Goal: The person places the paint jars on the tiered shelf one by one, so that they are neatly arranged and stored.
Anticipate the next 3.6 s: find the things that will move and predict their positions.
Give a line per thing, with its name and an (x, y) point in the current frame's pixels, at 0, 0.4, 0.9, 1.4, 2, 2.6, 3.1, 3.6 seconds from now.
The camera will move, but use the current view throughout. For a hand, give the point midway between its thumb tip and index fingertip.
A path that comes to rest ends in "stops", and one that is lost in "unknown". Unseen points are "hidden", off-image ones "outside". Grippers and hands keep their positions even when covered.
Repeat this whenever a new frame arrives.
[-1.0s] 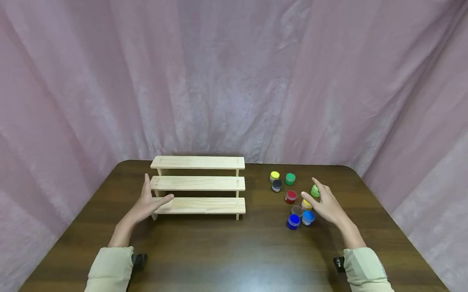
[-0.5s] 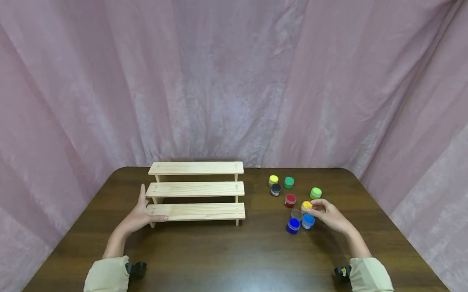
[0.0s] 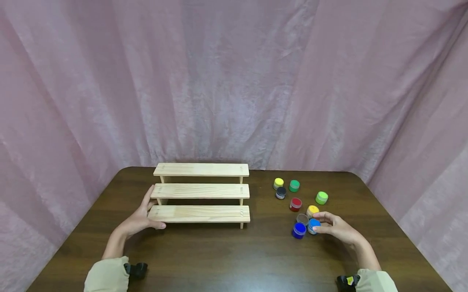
light blue paint jar: (314, 226) (314, 226) (315, 223) (315, 220) (310, 208) (301, 195) (288, 184) (276, 175)
right hand: (310, 222) (308, 225) (308, 222) (310, 217) (304, 205) (294, 192) (282, 182) (270, 173)

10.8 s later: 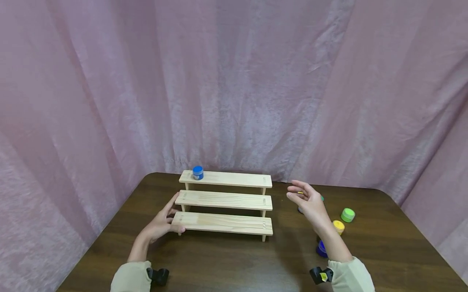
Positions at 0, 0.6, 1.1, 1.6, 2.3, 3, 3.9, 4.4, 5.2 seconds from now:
right hand: (286, 186) (305, 197) (322, 212) (328, 218) (328, 224) (321, 228) (319, 228) (321, 228) (320, 221)

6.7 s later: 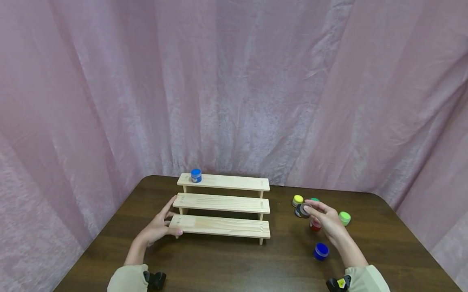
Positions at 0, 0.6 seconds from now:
brown paint jar: (305, 210) (293, 192)
right hand: (301, 202) (290, 185)

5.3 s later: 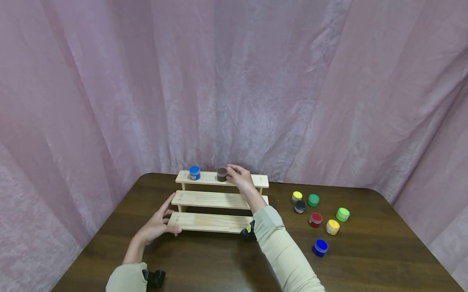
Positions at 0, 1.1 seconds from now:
right hand: (225, 167) (243, 169)

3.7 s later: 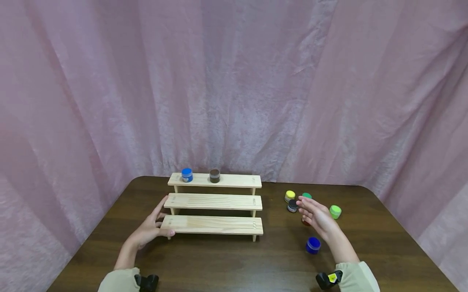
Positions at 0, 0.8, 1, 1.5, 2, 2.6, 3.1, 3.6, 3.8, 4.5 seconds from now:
dark blue paint jar: (313, 245) (313, 245) (313, 245) (313, 245) (313, 245) (312, 246) (313, 243) (311, 239) (308, 230) (292, 207)
right hand: (298, 198) (305, 221) (304, 225) (307, 234) (307, 238) (307, 242) (309, 239) (307, 234) (303, 225) (289, 200)

